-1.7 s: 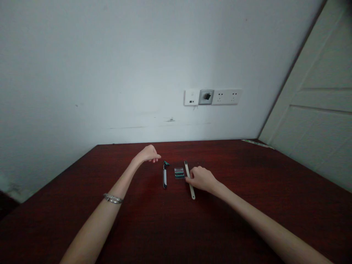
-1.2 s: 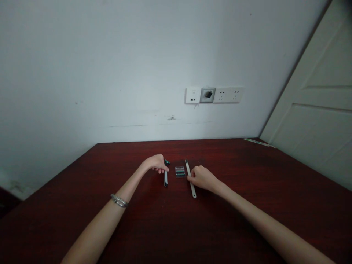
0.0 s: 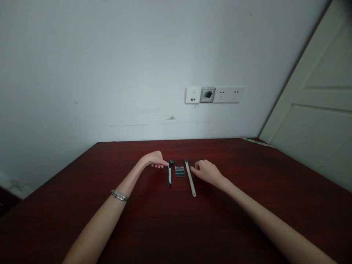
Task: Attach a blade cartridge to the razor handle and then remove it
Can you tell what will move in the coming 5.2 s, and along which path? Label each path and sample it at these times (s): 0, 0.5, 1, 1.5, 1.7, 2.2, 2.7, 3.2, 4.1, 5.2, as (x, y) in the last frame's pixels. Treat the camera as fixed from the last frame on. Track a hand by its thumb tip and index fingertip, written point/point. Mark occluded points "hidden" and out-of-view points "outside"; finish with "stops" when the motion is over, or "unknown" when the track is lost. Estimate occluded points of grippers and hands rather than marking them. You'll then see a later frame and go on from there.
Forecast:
grey and black razor handle: (169, 175) (169, 175) (169, 175) (169, 175) (169, 175) (169, 175) (170, 175) (170, 166) (189, 153) (191, 157)
small dark blade cartridge: (172, 161) (172, 161) (172, 161) (172, 161) (172, 161) (172, 161) (172, 162) (173, 152) (189, 137) (185, 141)
left hand: (168, 165)/(161, 169) (154, 152)/(151, 159) (155, 155)/(153, 157) (155, 155)/(154, 158) (156, 158)/(154, 160) (172, 171)/(165, 175) (171, 173)/(166, 176) (171, 163)/(166, 169) (191, 150)/(187, 156) (178, 129)/(191, 133)
right hand: (191, 167)/(198, 173) (207, 160)/(205, 156) (207, 161)/(205, 156) (208, 161)/(206, 157) (208, 161)/(207, 157) (208, 161)/(206, 158) (208, 161)/(206, 158) (208, 160)/(206, 156) (193, 148)/(190, 145) (189, 150)/(189, 150)

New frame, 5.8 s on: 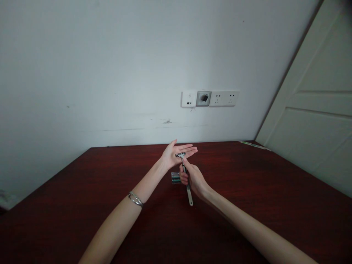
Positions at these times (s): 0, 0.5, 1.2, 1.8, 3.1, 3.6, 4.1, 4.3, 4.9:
small dark blade cartridge: (180, 154) (181, 155) (185, 153) (184, 153) (183, 151) (174, 151) (163, 164) (164, 168) (165, 169)
left hand: (178, 141)/(192, 146) (181, 146)/(193, 148) (179, 147)/(183, 151) (182, 156)/(186, 154) (181, 155)/(185, 152) (173, 155)/(176, 154) (158, 164)/(160, 165) (160, 167)/(162, 168) (161, 168)/(163, 169)

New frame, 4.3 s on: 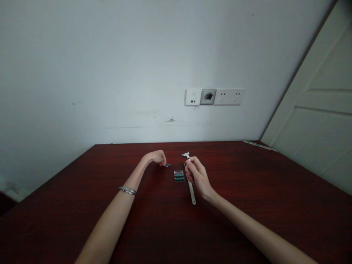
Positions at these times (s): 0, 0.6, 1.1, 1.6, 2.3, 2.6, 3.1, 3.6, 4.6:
grey and black razor handle: (190, 169) (190, 169) (192, 166) (191, 160) (185, 159) (175, 149) stops
white toothbrush: (190, 185) (190, 185) (190, 185) (190, 185) (190, 185) (190, 185) (190, 185) (189, 182) (197, 170)
left hand: (163, 165)/(165, 166) (164, 167)/(166, 168) (167, 160)/(167, 162) (183, 176)/(185, 175) (190, 164)/(193, 167) (181, 152)/(181, 153) (182, 154)/(180, 156) stops
right hand: (188, 161)/(188, 166) (188, 161)/(188, 167) (188, 158)/(189, 160) (191, 152)/(186, 152) (193, 150)/(186, 150) (187, 174)/(193, 177) (189, 178)/(192, 181) (188, 172)/(195, 180) (196, 167)/(200, 171)

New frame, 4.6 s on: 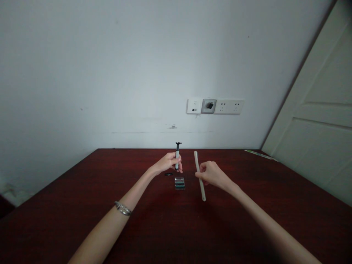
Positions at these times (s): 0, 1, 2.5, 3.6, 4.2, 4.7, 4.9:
white toothbrush: (200, 176) (201, 156) (202, 157) (210, 154) (204, 156) stops
left hand: (184, 159)/(181, 162) (182, 163)/(182, 167) stops
right hand: (198, 174)/(202, 177) (204, 156)/(206, 164) (207, 157)/(206, 163) (212, 154)/(213, 162) (207, 157)/(205, 161) stops

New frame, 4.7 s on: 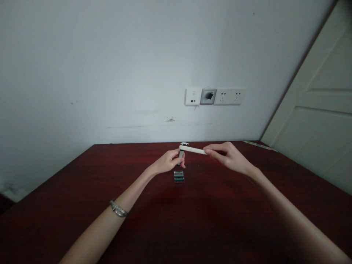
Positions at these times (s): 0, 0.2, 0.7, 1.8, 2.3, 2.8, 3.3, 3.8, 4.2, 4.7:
white toothbrush: (204, 152) (205, 151) (207, 150) (208, 150) (210, 148) (211, 146) (208, 148) (207, 147) (207, 150) (208, 146)
right hand: (207, 152)/(204, 156) (208, 151)/(204, 155) (208, 150)/(206, 156) (209, 149)/(209, 157) (211, 148)/(210, 155) (211, 147)/(211, 155) (211, 148)/(207, 153) (210, 148)/(208, 153) (210, 150)/(207, 155) (210, 147)/(206, 152)

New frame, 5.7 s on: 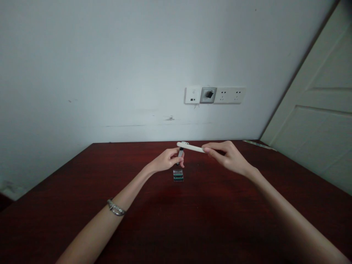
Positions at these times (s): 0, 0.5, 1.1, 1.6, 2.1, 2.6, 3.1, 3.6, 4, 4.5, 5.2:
white toothbrush: (202, 150) (202, 150) (213, 144) (212, 147) (206, 158) (204, 168) (202, 176) (200, 177) (200, 176) (201, 181) (201, 181)
left hand: (184, 159)/(182, 161) (183, 157)/(181, 160) (182, 158)/(181, 160) (181, 156)/(179, 158) (180, 154)/(180, 154) (181, 155)/(180, 156) (182, 156)/(180, 157) (182, 156)/(179, 159) (181, 154)/(178, 156) stops
right hand: (206, 150)/(201, 154) (207, 149)/(202, 153) (214, 144)/(212, 152) (213, 144)/(220, 154) (205, 158)/(204, 162) (204, 167)/(204, 169) (200, 175)/(200, 172) (195, 178)/(197, 172) (193, 177)/(198, 171) (194, 167)/(193, 168) (181, 173)/(180, 176)

